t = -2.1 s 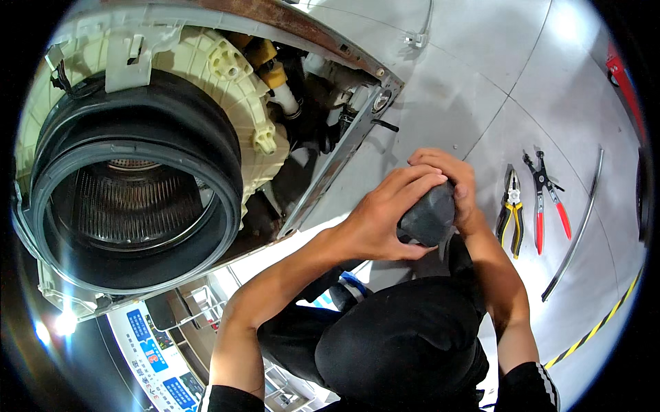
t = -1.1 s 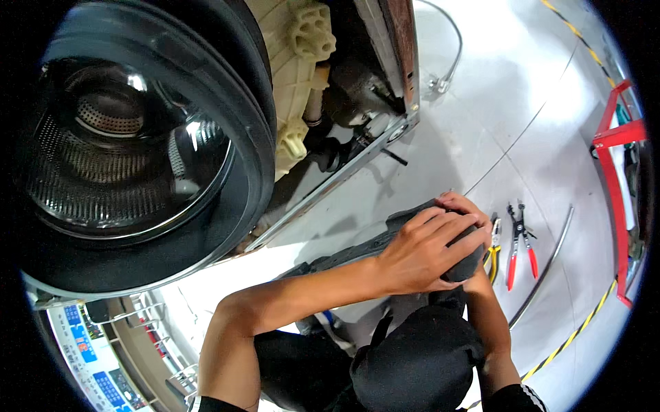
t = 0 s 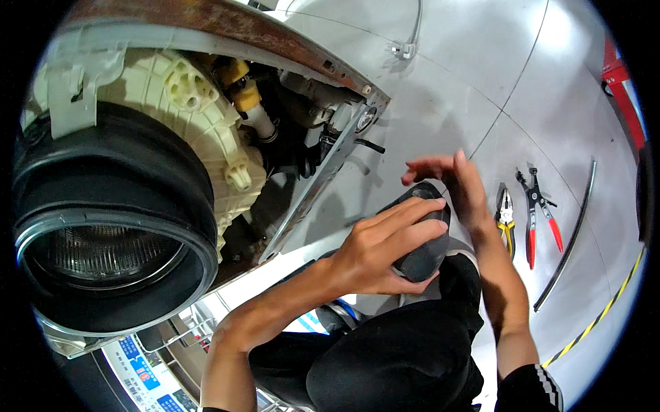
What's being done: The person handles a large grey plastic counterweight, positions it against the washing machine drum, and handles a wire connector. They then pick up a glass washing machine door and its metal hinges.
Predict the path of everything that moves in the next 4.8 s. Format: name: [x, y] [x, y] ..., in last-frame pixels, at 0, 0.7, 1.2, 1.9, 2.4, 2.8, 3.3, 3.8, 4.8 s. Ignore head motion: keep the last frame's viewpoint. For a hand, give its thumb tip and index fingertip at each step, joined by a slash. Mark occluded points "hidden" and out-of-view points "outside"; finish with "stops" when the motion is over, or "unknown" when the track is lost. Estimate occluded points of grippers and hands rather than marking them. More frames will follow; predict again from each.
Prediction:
dark grey curved counterweight: [397, 242] [359, 241] [350, 241] [345, 246] [335, 251] [341, 260] [366, 264] [351, 262] [359, 263]
left hand: [429, 268]/[444, 224] [430, 284]/[454, 239] [435, 274]/[456, 228] [440, 269]/[458, 226] [433, 275]/[448, 229] [427, 298]/[460, 260] [406, 295]/[424, 235] [307, 316]/[302, 300] [253, 295]/[259, 291]
right hand: [457, 151]/[411, 166] [252, 97]/[238, 78] [257, 97]/[246, 81] [272, 115]/[255, 92] [438, 160]/[397, 179] [465, 301]/[421, 214] [435, 314]/[440, 243] [446, 319]/[440, 240] [447, 316]/[445, 247]

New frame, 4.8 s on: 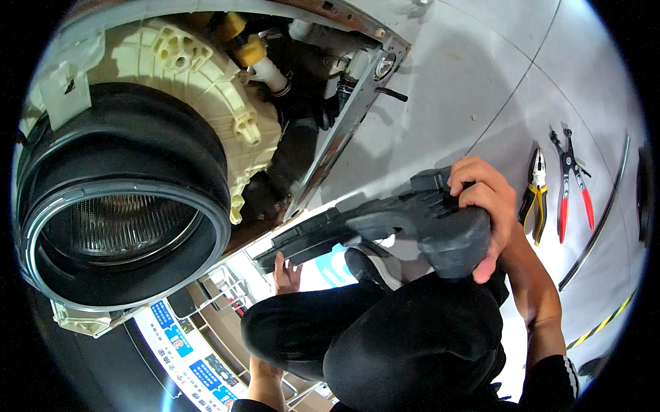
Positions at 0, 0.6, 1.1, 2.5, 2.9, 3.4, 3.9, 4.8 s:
dark grey curved counterweight: [382, 219] [378, 220] [362, 225] [356, 239] [353, 240] [370, 222] [369, 223] [377, 217]
right hand: [469, 286]/[471, 205] [497, 262]/[471, 189] [483, 247]/[467, 191] [479, 201]/[454, 160] [474, 208]/[449, 161] [476, 214]/[453, 166] [474, 216]/[449, 166] [461, 214]/[445, 154]

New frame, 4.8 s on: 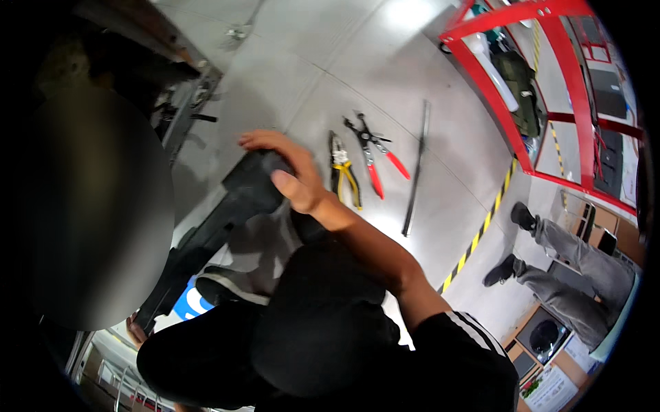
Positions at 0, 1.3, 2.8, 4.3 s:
dark grey curved counterweight: [211, 232] [223, 215] [222, 212] [204, 243]
left hand: [127, 317]/[128, 311] [160, 283]/[139, 287] [154, 271]/[143, 265] [170, 295]/[142, 289]
right hand: [277, 180]/[256, 147] [292, 53]/[293, 53] [140, 229]/[140, 216] [285, 111]/[295, 109]

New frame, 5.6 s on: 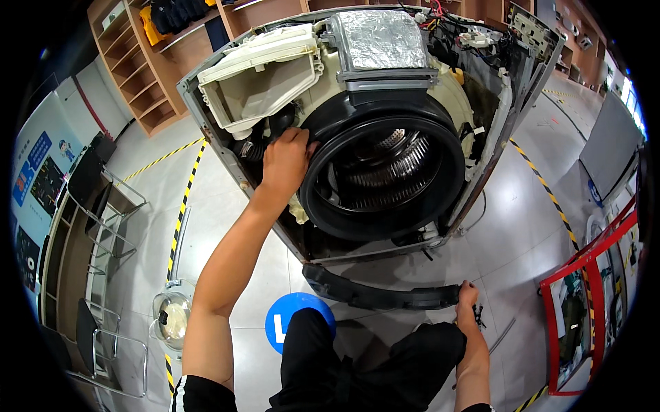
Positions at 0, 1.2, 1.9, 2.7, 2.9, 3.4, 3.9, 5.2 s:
dark grey curved counterweight: [379, 298] [380, 297] [384, 298] [383, 297] [383, 299] [379, 297] [385, 299] [361, 303]
left hand: [312, 147]/[307, 136] [321, 281]/[301, 261] [313, 262]/[307, 262] [314, 261]/[308, 262] [312, 264]/[306, 263] [311, 265]/[306, 264] [319, 266]/[311, 265] [316, 343]/[301, 332]
right hand: [465, 281]/[465, 285] [462, 279]/[461, 283] [460, 280]/[459, 284] [463, 278]/[463, 281] [461, 279]/[461, 283] [460, 277]/[461, 281] [467, 278]/[467, 282] [456, 317]/[456, 315]

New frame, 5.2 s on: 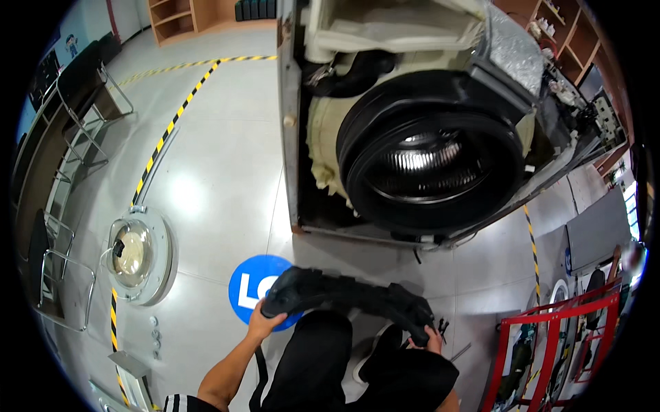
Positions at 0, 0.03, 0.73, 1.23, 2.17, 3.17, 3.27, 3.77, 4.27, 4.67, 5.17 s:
dark grey curved counterweight: [351, 293] [350, 296] [359, 290] [360, 291] [378, 295] stops
left hand: [285, 320]/[268, 302] [286, 322]/[268, 303] [286, 344]/[274, 338] [397, 130]/[404, 114] [392, 69]/[398, 63] [374, 53]/[382, 49] [375, 51]/[383, 48] [368, 46]/[379, 41] [373, 47]/[387, 33] [351, 51]/[373, 31] [323, 98]/[327, 82]
right hand: [428, 329]/[427, 326] [428, 327]/[427, 323] [414, 311]/[419, 308] [412, 321]/[419, 316] outside outside outside outside outside outside outside

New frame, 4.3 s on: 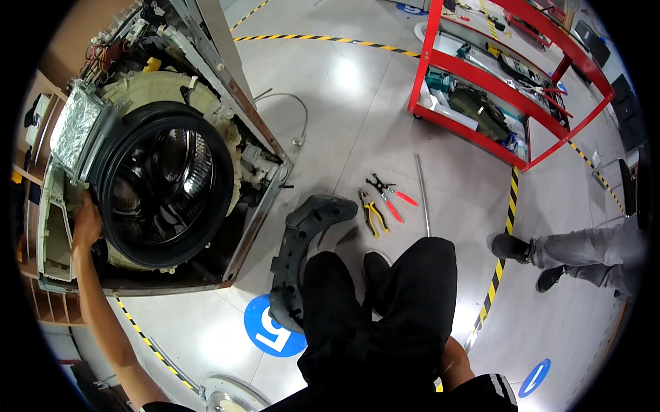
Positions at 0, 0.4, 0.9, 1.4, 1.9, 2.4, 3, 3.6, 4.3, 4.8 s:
left hand: [90, 203]/[84, 186] [91, 221]/[81, 200] [118, 249]/[111, 239] [146, 256]/[141, 248] [159, 250]/[154, 243] [163, 178]/[167, 178] [432, 175]/[431, 167] [523, 330]/[524, 318] outside outside
right hand: [422, 320]/[428, 318] [420, 316]/[425, 314] [448, 353]/[444, 355] [490, 344]/[483, 348] [443, 339]/[433, 344] outside outside [226, 317]/[230, 305] [214, 383]/[222, 373] [194, 350]/[203, 339]

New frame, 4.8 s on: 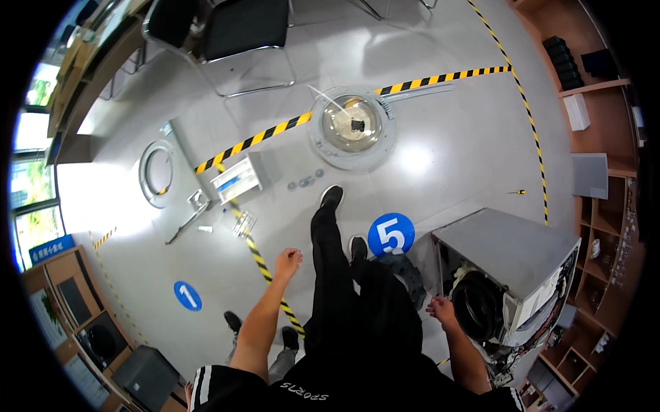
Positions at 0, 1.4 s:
left hand: [298, 253]/[299, 253] [316, 129]/[316, 125]
right hand: [433, 300]/[431, 299] [360, 157]/[365, 158]

